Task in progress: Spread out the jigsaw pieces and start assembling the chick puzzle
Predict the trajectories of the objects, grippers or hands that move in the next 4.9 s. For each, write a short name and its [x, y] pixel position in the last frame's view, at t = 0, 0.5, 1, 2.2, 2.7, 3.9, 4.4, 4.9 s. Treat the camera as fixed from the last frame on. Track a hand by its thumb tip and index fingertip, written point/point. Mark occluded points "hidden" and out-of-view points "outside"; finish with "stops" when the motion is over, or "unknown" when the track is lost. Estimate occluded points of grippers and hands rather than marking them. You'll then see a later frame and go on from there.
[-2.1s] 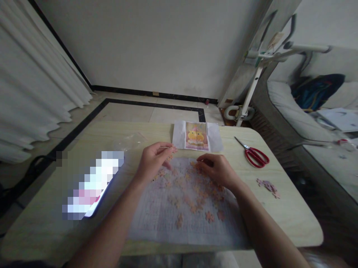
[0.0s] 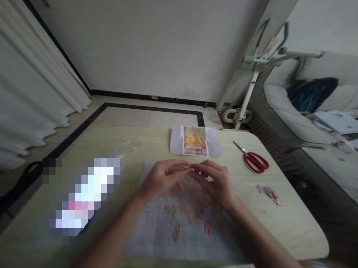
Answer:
pink jigsaw piece: [187, 168] [188, 168] [185, 162] [177, 153] stops
left hand: [188, 172]/[191, 166] [188, 169]/[189, 166] [183, 164]/[185, 162] [175, 156]/[177, 152] stops
right hand: [192, 175]/[188, 168] [193, 173]/[189, 167] [207, 154]/[207, 146] [219, 149]/[220, 145] [219, 150]/[220, 149] stops

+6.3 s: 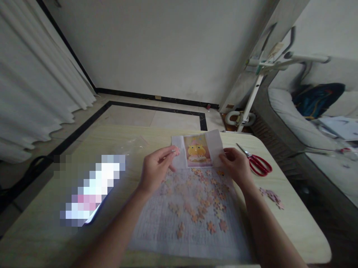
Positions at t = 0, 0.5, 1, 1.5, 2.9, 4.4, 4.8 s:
pink jigsaw piece: [177, 151] [177, 151] [178, 152] [179, 153] [178, 152] [168, 146] [169, 146]
left hand: [175, 153]/[177, 149] [177, 153]/[178, 150] [177, 153]/[178, 150] [179, 155]/[179, 151] [176, 154]/[177, 149] [165, 149]/[167, 144] [166, 149]/[168, 144]
right hand: [220, 156]/[220, 152] [220, 156]/[221, 156] [219, 156]/[221, 156] [220, 156]/[221, 156] [215, 159]/[213, 157] [210, 164]/[205, 161] [209, 164]/[206, 159]

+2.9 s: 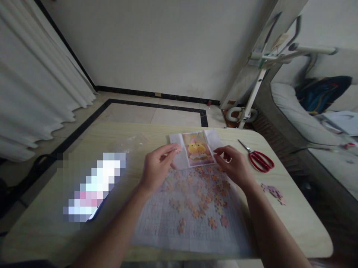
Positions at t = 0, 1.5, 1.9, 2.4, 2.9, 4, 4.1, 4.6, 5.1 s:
chick picture reference sheet: [197, 149] [198, 147] [199, 146] [201, 141] stops
pink jigsaw piece: [178, 149] [167, 143] [169, 143] [170, 143] [169, 144] [181, 152] [185, 155] [193, 159] [191, 157]
pink-orange jigsaw piece: hidden hidden hidden hidden hidden [209, 159] [208, 159] [201, 159] [199, 158]
left hand: [176, 151]/[177, 146] [164, 146]/[167, 141] [166, 146]/[168, 141] [167, 147]/[170, 141] [167, 147]/[169, 142] [179, 154]/[181, 149] [183, 157]/[186, 154] [191, 161]/[194, 159] [189, 158]/[190, 155]
right hand: [216, 156]/[214, 153] [210, 161]/[206, 158] [210, 160]/[207, 156] [211, 156]/[208, 156] [206, 164]/[202, 163] [211, 157]/[211, 166] [211, 156]/[212, 166] [204, 157]/[203, 163] [202, 157]/[199, 162]

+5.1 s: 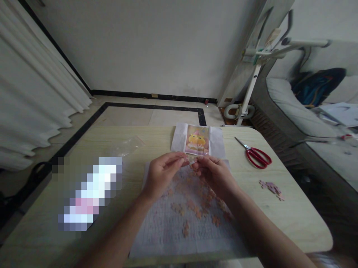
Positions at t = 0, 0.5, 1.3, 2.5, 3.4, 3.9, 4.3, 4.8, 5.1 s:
pink jigsaw piece: [187, 158] [187, 157] [189, 162] [188, 164] [184, 162] [179, 160] [179, 163] hidden hidden
left hand: [185, 159]/[186, 156] [184, 159]/[186, 154] [188, 163]/[192, 162] [191, 164]/[191, 164] [184, 162]/[182, 164] [179, 162]/[182, 160] [180, 165]/[180, 165] stops
right hand: [198, 157]/[196, 162] [198, 158]/[196, 162] [196, 160]/[193, 166] [197, 158]/[196, 163] [198, 159]/[198, 162] [200, 158]/[200, 157] [197, 162]/[196, 163] [190, 164]/[188, 162] [190, 163]/[187, 163]

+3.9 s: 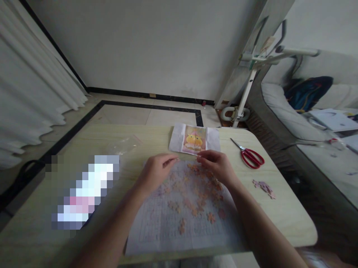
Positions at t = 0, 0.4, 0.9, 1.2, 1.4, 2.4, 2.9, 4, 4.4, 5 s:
pink-orange jigsaw piece: [197, 156] [191, 163] hidden hidden hidden hidden hidden hidden hidden hidden
left hand: [177, 161]/[180, 159] [177, 164]/[177, 164] [175, 163]/[176, 163] [175, 164]/[177, 165] [176, 164]/[177, 165] [164, 163]/[165, 162] [160, 163]/[167, 160] [163, 166]/[162, 166] [181, 160]/[182, 158] [186, 161]/[183, 163]
right hand: [197, 158]/[197, 157] [194, 162]/[193, 163] [188, 164]/[185, 161] [188, 163]/[184, 162] [188, 162]/[184, 161] [199, 167]/[198, 167] [206, 158]/[203, 159] [203, 161]/[200, 162] [192, 169]/[188, 165] [188, 172]/[187, 163]

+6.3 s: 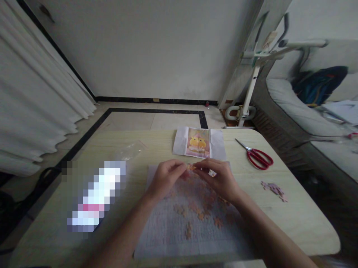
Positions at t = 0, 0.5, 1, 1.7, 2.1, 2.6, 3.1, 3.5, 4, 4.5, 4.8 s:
left hand: [187, 165]/[189, 173] [187, 165]/[188, 173] [188, 165]/[188, 171] [182, 165]/[182, 169] [192, 169]/[193, 175] [190, 171]/[193, 175] [188, 172]/[192, 174] [170, 162]/[171, 166] [161, 166]/[160, 173] stops
right hand: [195, 171]/[193, 168] [195, 172]/[192, 170] [195, 173]/[191, 166] [195, 173]/[192, 166] [193, 178]/[190, 173] [194, 176]/[189, 173] [195, 175]/[189, 169] [207, 160]/[201, 156] [208, 158]/[204, 157] stops

